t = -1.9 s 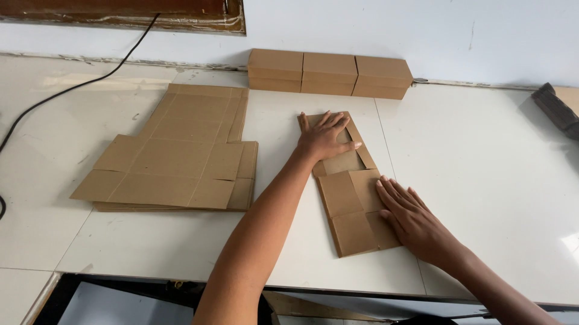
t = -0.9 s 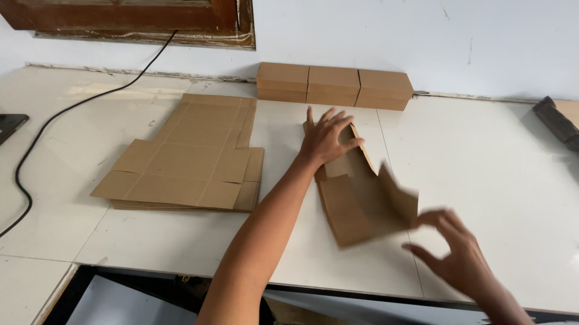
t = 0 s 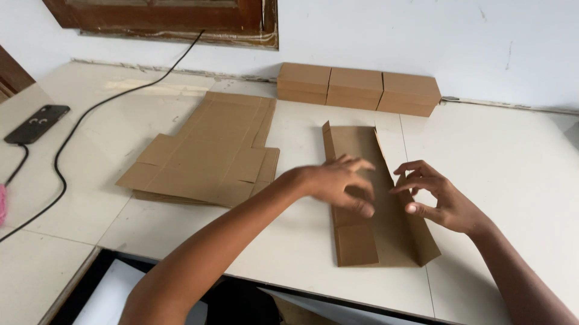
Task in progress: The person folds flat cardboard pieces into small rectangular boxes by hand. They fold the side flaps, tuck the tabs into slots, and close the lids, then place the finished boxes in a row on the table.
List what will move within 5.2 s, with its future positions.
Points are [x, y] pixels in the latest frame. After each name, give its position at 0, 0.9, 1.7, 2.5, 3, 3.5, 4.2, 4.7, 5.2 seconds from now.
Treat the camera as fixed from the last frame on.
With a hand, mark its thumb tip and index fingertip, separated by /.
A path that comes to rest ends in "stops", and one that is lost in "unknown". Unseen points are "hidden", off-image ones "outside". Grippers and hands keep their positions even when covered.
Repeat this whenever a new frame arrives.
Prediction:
brown folding cardboard box: [369, 197] [372, 180] [377, 177] [373, 166] [366, 157] [358, 154] [367, 144] [363, 161] [364, 161]
left hand: [368, 212]/[370, 198] [352, 207]/[370, 189] [352, 224]/[355, 180] [350, 173]/[344, 164] [336, 154]/[334, 133] [332, 154]/[314, 135] [345, 155]/[330, 124] [331, 137]/[321, 104] [327, 137]/[327, 108]
right hand: [406, 205]/[391, 194] [422, 202]/[402, 180] [399, 218]/[406, 204] [392, 226]/[384, 169] [402, 157]/[417, 143] [396, 172]/[401, 140] [389, 164]/[389, 154] [399, 156]/[404, 143] [400, 154]/[427, 121]

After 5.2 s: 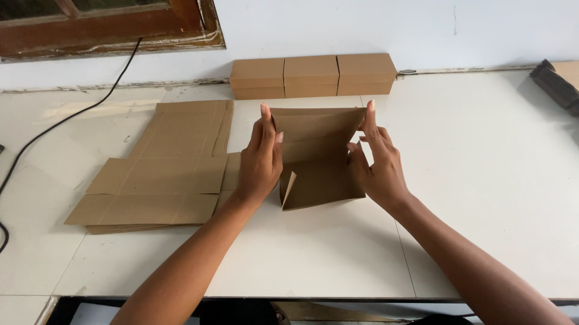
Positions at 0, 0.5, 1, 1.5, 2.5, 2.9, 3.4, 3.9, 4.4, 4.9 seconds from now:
brown folding cardboard box: [318, 158] [317, 157] [314, 155] [314, 164] [324, 175] [323, 171] [327, 176] [323, 170] [325, 175] [329, 163]
left hand: [278, 138]/[269, 108] [267, 136]/[256, 112] [268, 136]/[256, 121] [271, 143]/[272, 134] [276, 145]/[267, 130] [275, 138]/[278, 119] [267, 144]/[276, 129] [266, 142]/[277, 132] [266, 143]/[276, 133] [270, 144]/[285, 132]
right hand: [354, 144]/[373, 107] [364, 142]/[374, 117] [368, 142]/[362, 118] [358, 140]/[352, 132] [357, 148]/[349, 144] [357, 140]/[351, 131] [349, 145]/[346, 136] [350, 142]/[341, 122] [390, 222]/[355, 124] [361, 155]/[364, 157]

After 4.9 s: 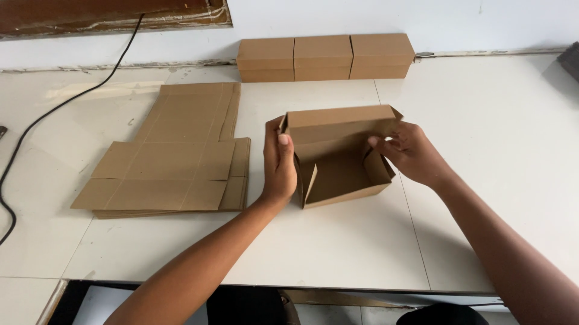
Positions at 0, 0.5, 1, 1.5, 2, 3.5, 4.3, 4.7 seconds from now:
brown folding cardboard box: [340, 155] [348, 145] [347, 140] [356, 149] [349, 144] [352, 141] [350, 133] [347, 135]
left hand: [279, 134]/[294, 121] [305, 145]/[299, 106] [318, 136]/[307, 103] [334, 188]/[318, 105] [316, 142]/[316, 116] [325, 180]/[326, 121] [331, 166]/[321, 118] [326, 153]/[320, 118]
right hand: [373, 147]/[376, 149] [381, 134]/[378, 129] [385, 129]/[379, 126] [388, 138]/[380, 109] [392, 141]/[379, 99] [394, 150]/[381, 128] [390, 145]/[380, 123] [386, 145]/[381, 124]

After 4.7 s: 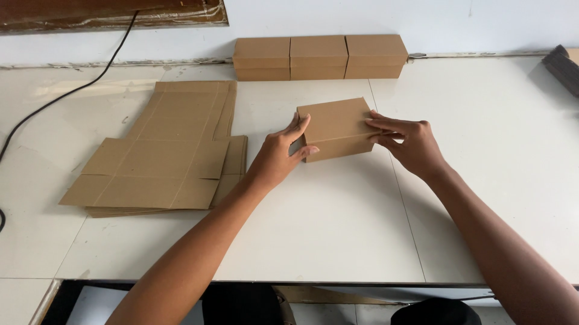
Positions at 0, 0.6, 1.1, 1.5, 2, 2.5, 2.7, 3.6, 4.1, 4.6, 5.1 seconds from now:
brown folding cardboard box: [337, 129] [342, 121] [478, 94] [456, 65] [447, 53] [443, 53] [437, 55] stops
flat brown cardboard box blank: [165, 147] [165, 147] [165, 147] [165, 147] [165, 147] [165, 147] [165, 147] [183, 153] [317, 154] [351, 148] [353, 155]
left hand: [317, 148]/[310, 114] [307, 140]/[306, 115] [309, 153]/[312, 151] [309, 152]/[315, 151] [310, 147]/[315, 147] [307, 147]/[311, 150] [310, 150]/[315, 148] [253, 172]/[233, 158] [307, 155]/[306, 136] [338, 206]/[341, 180] [322, 177]/[324, 161]
right hand: [375, 140]/[370, 120] [381, 130]/[377, 116] [520, 103]/[515, 93] [493, 78]/[484, 65] [445, 61]/[469, 44] [441, 67]/[497, 36] [461, 63]/[505, 53] [379, 139]/[374, 121] [316, 258]/[301, 186] [386, 182]/[363, 178] [364, 175]/[369, 158]

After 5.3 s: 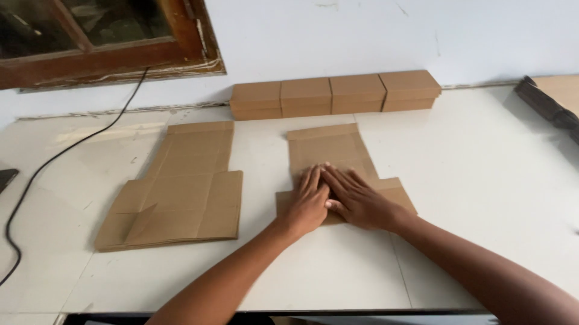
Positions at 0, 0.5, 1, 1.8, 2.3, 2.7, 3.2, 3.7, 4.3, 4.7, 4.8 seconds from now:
flat brown cardboard box blank: [335, 179] [334, 173] [330, 177] [327, 181] [323, 189] [320, 192] [309, 184] [329, 191] [332, 183] [325, 185] [325, 185]
left hand: [324, 201]/[326, 181] [322, 180]/[313, 162] [325, 186]/[317, 167] [341, 198]/[333, 172] [321, 254]/[333, 195] [321, 245]/[325, 186] [307, 191]/[304, 185] [306, 181]/[302, 180] [317, 185]/[321, 165] [333, 199]/[329, 175] [331, 210]/[326, 175]
right hand: [321, 204]/[319, 171] [346, 180]/[347, 156] [346, 182]/[346, 159] [346, 193]/[336, 169] [340, 207]/[331, 185] [342, 249]/[318, 190] [341, 209]/[349, 206] [340, 194]/[341, 180] [327, 213]/[326, 180] [324, 215]/[326, 178] [330, 218]/[333, 178]

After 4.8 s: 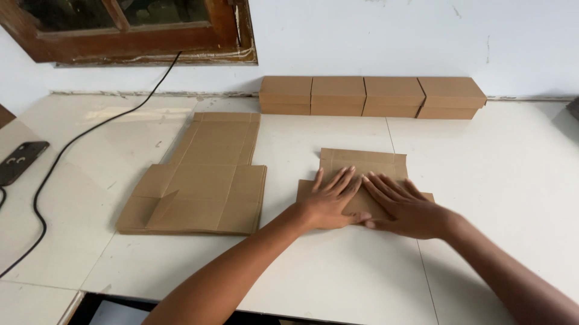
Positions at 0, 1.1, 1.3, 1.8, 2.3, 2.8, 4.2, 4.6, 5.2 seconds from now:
flat brown cardboard box blank: [365, 190] [377, 208] [379, 211] [380, 216] [389, 229] [398, 241] [386, 236] [383, 236] [380, 240]
left hand: [365, 216]/[360, 179] [358, 239]/[356, 197] [370, 241]/[359, 204] [357, 231]/[365, 219] [388, 290]/[389, 241] outside/[429, 315] [355, 173]/[337, 157] [356, 174]/[347, 157] [332, 168]/[319, 161]
right hand: [362, 224]/[367, 182] [390, 175]/[390, 163] [378, 180]/[382, 160] [391, 176]/[388, 173] [401, 159]/[397, 158] [396, 159]/[392, 158] [375, 177]/[375, 165] [361, 174]/[360, 162] [368, 163]/[372, 158]

